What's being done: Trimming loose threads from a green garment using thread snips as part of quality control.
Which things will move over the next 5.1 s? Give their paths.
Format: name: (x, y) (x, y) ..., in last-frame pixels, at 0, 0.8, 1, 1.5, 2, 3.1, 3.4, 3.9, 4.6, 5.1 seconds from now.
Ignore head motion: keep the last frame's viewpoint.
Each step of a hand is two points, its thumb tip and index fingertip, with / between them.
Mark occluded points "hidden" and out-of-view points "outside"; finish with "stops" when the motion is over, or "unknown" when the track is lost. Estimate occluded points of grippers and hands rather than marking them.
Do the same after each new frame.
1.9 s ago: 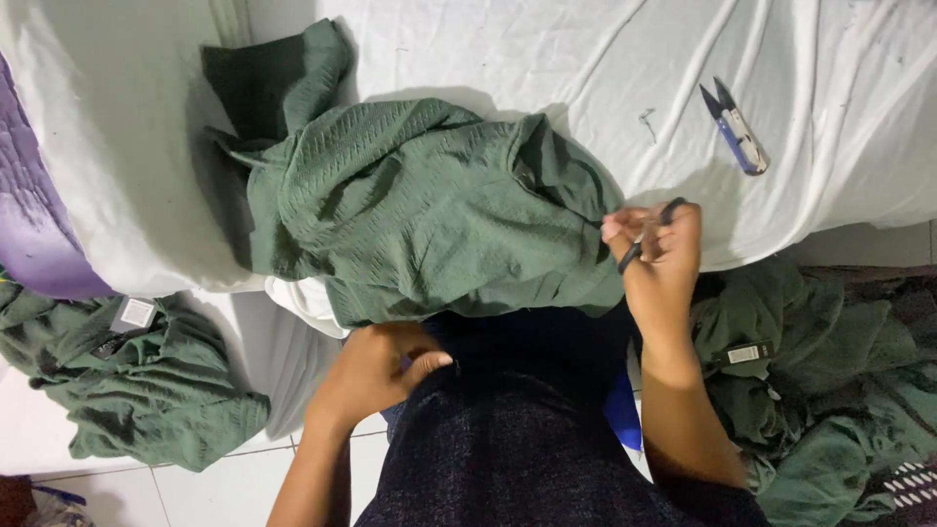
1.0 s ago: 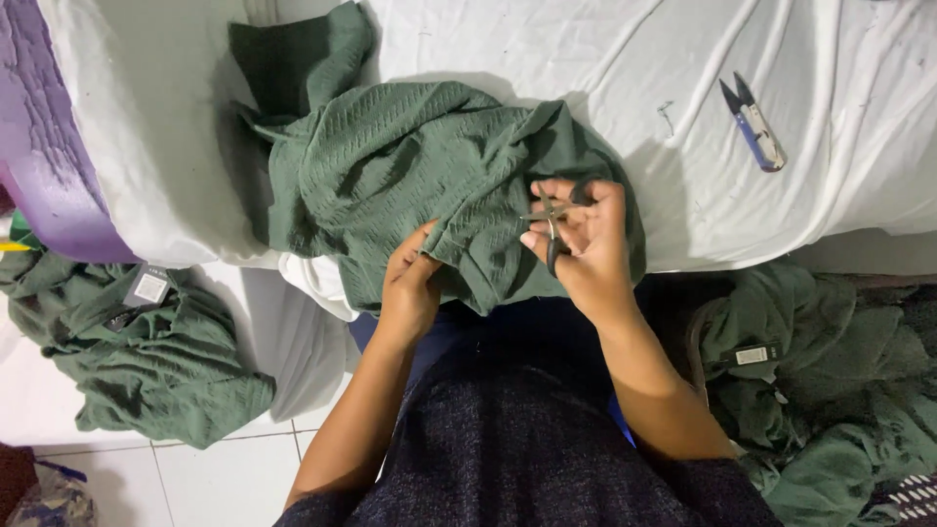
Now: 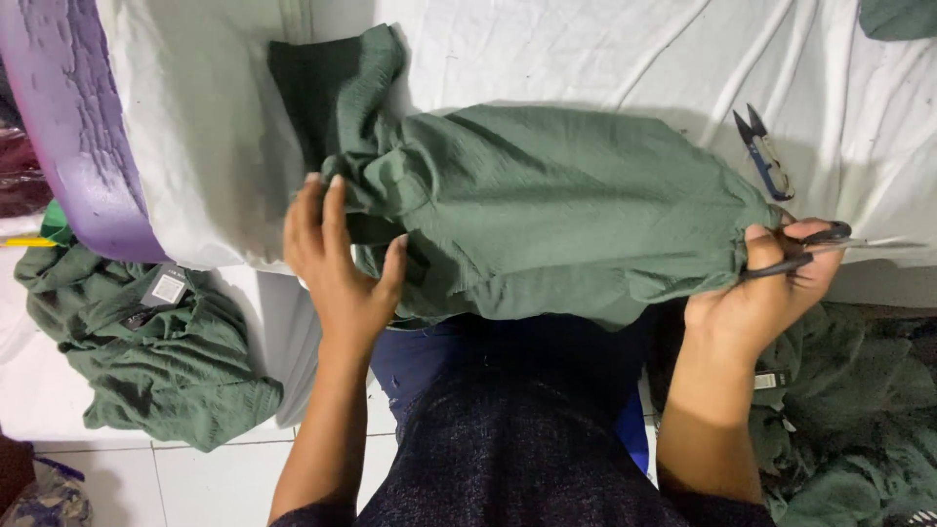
green textured garment: (520, 212) (489, 220) (502, 224) (491, 215) (492, 89) (517, 136) (514, 141) (513, 138) (501, 131) (462, 165)
black-handled scissors: (820, 246) (644, 255) (698, 244) (564, 151) outside (581, 285) (585, 268) (540, 225) (542, 211) (533, 227)
left hand: (401, 234)/(338, 184) (437, 269)/(440, 232) (382, 239)/(369, 170) (353, 168)/(364, 122) (302, 74)/(306, 25) (389, 282)/(389, 270) (392, 270)/(352, 250) (392, 276)/(356, 242) (382, 258)/(371, 237) (472, 331)/(453, 306)
right hand: (756, 235)/(790, 241) (583, 253)/(631, 247) (626, 231)/(684, 229) (572, 170)/(582, 128) outside (555, 261)/(580, 272) (572, 268)/(588, 261) (509, 232)/(540, 194) (500, 208)/(539, 180) (489, 252)/(536, 189)

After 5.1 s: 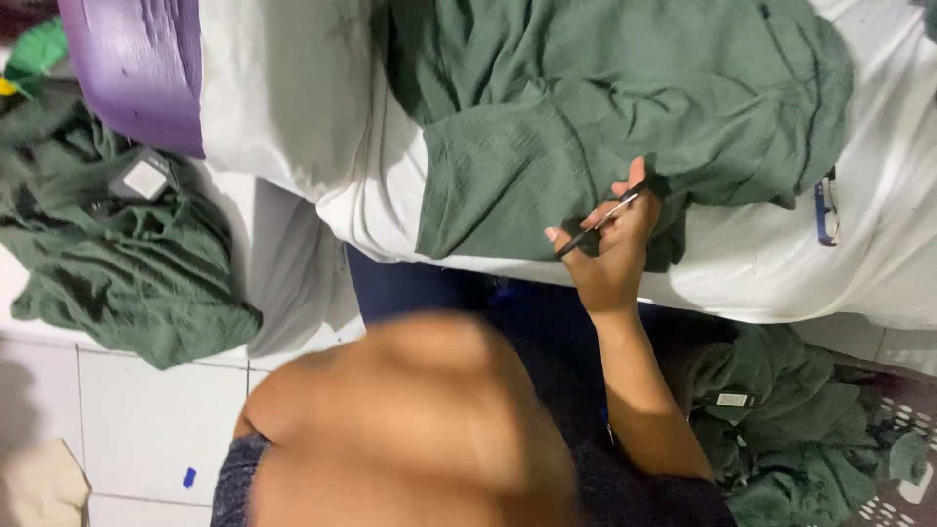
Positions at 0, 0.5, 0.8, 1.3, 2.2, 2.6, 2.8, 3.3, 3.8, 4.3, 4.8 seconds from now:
green textured garment: (608, 110) (608, 110) (608, 110) (608, 110) (619, 107) (619, 113) (627, 114) (627, 112) (625, 113) (630, 113) (633, 123)
black-handled scissors: (603, 220) (576, 209) (576, 210) (511, 222) (585, 214) (641, 231) (671, 222) (689, 176) (713, 191) (711, 186) (743, 232)
left hand: (624, 338)/(599, 304) (525, 349)/(481, 312) (531, 337)/(499, 305) (428, 319)/(428, 293) (538, 285)/(548, 260) (531, 195)/(534, 139) (561, 176)/(567, 163) (548, 138)/(556, 139) (580, 231)/(577, 219) (592, 227)/(586, 222) (531, 239)/(532, 251)
right hand: (547, 233)/(619, 181) (544, 224)/(591, 182) (541, 221)/(578, 192) (484, 231)/(525, 216) (557, 211)/(604, 203) (599, 233)/(634, 224) (633, 225)/(676, 208) (658, 183)/(714, 171) (682, 179)/(725, 181) (672, 185)/(709, 185) (693, 214)/(738, 219)

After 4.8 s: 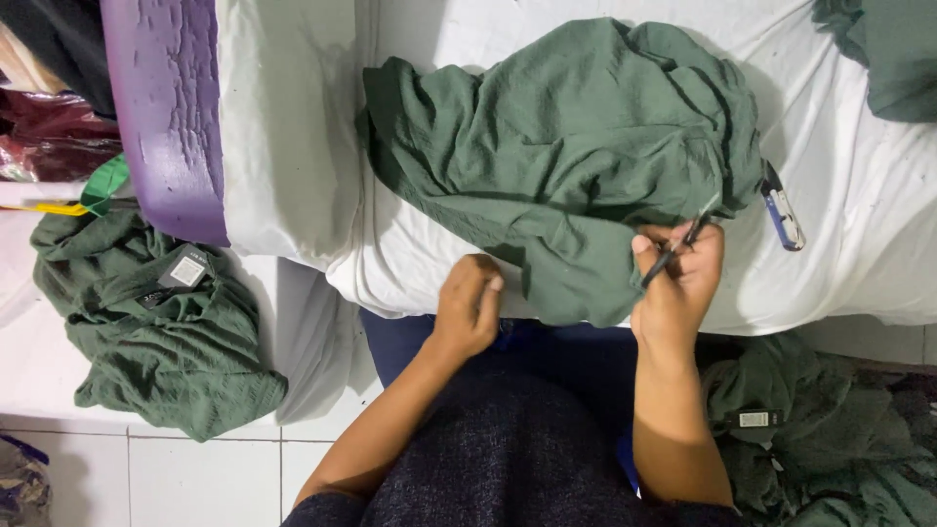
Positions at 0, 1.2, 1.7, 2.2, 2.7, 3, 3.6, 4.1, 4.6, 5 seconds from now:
green textured garment: (571, 168) (575, 167) (573, 158) (599, 172) (602, 152) (581, 149) (564, 180) (585, 190) (592, 182) (587, 181)
black-handled scissors: (679, 244) (673, 279) (678, 173) (800, 212) (674, 229) (620, 236) (721, 303) (695, 199) (715, 270) (757, 70)
left hand: (497, 275)/(502, 285) (414, 256)/(403, 236) (395, 156)/(395, 150) (375, 184)/(373, 184) (417, 205)/(402, 182) (379, 151)/(384, 174) (345, 176)/(293, 103) (432, 199)/(426, 156) (503, 200)/(505, 151) (480, 78)/(482, 79)
right hand: (634, 236)/(673, 235) (628, 274)/(676, 255) (660, 194)/(708, 166) (698, 204)/(718, 201) (645, 201)/(668, 157) (592, 251)/(636, 212) (694, 300)/(732, 283) (668, 208)/(715, 198) (671, 265)/(720, 263) (714, 63)/(795, 21)

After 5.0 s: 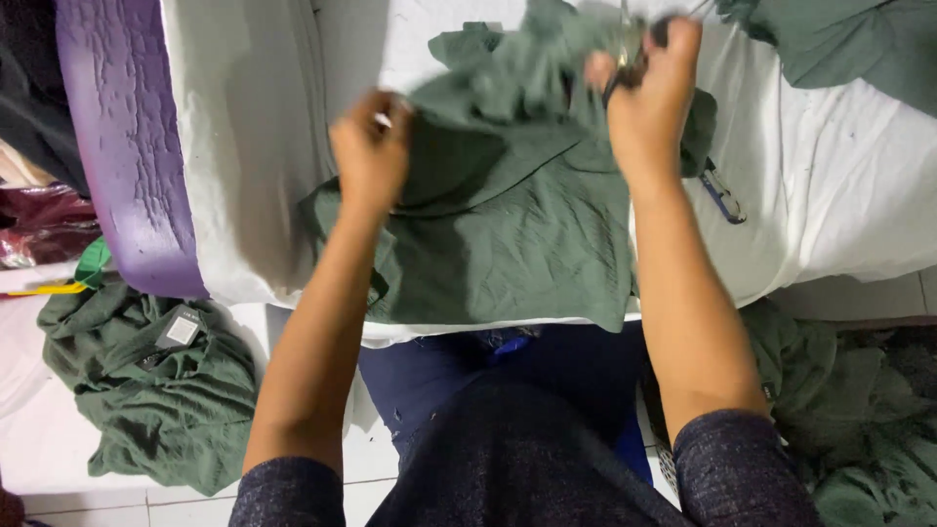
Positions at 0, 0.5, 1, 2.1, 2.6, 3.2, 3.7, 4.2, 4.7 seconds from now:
green textured garment: (512, 183) (500, 180) (501, 167) (508, 170) (536, 231) (519, 138) (515, 130) (502, 124) (504, 136)
black-handled scissors: (630, 62) (611, 177) (601, 159) (629, 153) (880, 227) (666, 158) (552, 114) (629, 29) (588, 118)
left hand: (401, 109)/(404, 110) (378, 192)/(347, 161) (376, 207)/(361, 172) (371, 203)/(346, 207) (312, 315)/(295, 265) (358, 207)/(323, 163) (368, 166)/(368, 133) (309, 113)/(324, 115) (319, 153)/(322, 157)
right hand: (596, 62)/(643, 16) (601, 189)/(636, 169) (593, 168)/(611, 147) (611, 163)/(653, 144) (800, 229)/(843, 241) (641, 168)/(678, 137) (572, 136)/(586, 99) (603, 41)/(639, 18) (586, 130)/(611, 104)

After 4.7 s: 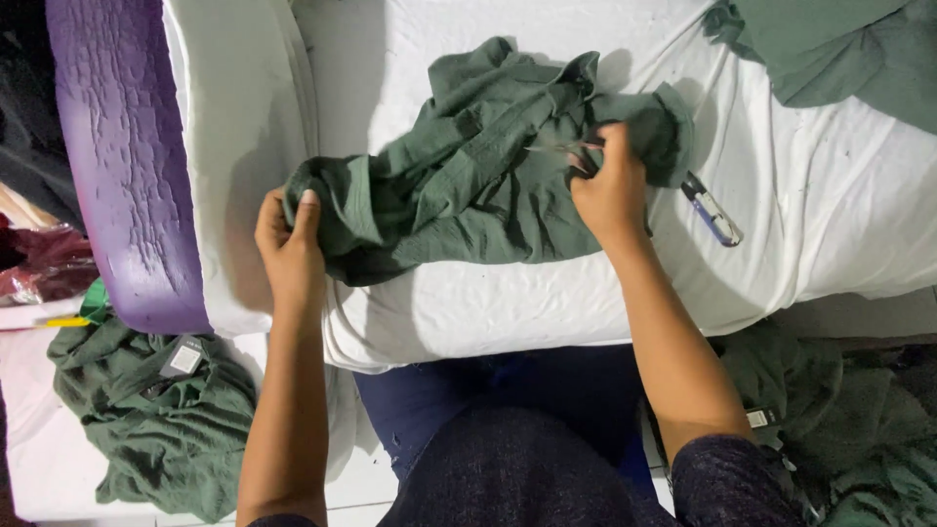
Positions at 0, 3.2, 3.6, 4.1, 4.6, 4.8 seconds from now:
green textured garment: (490, 173) (456, 53) (495, 201) stops
black-handled scissors: (575, 151) hidden (708, 255) (640, 246) (642, 229) (645, 228)
left hand: (308, 195)/(312, 199) (199, 111)/(191, 59) (319, 293)/(323, 279) (301, 280)/(265, 256) (299, 299)/(283, 289) (312, 299)/(309, 304)

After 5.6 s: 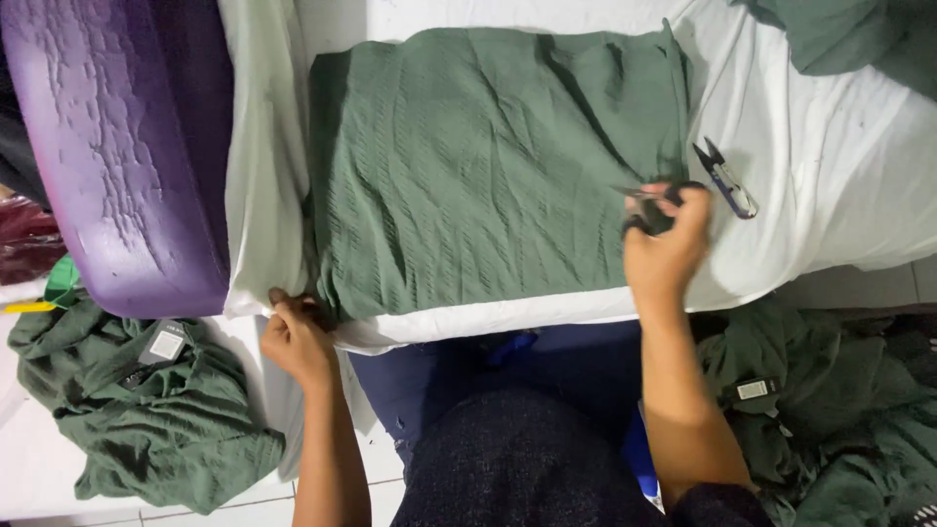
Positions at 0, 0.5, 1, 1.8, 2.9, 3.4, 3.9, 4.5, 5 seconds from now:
green textured garment: (495, 171) (495, 171) (495, 171) (495, 171) (495, 171) (516, 168) (505, 194) (530, 210) (534, 205)
black-handled scissors: (651, 202) (628, 198) (601, 161) (591, 105) (664, 177) (741, 151) (685, 159) (680, 167) (623, 152)
left hand: (282, 292)/(320, 311) (258, 317)/(312, 311) (367, 221)/(365, 203) (395, 168)/(376, 133) (386, 203)/(353, 173) (366, 216)/(335, 189) (372, 201)/(363, 193) (378, 238)/(313, 210) (437, 216)/(418, 171)
right hand: (631, 199)/(665, 189) (620, 197)/(642, 190) (597, 163)/(615, 149) (556, 99)/(593, 84) (629, 181)/(689, 164) (701, 159)/(747, 132) (658, 169)/(699, 155) (651, 188)/(695, 149) (587, 159)/(626, 144)

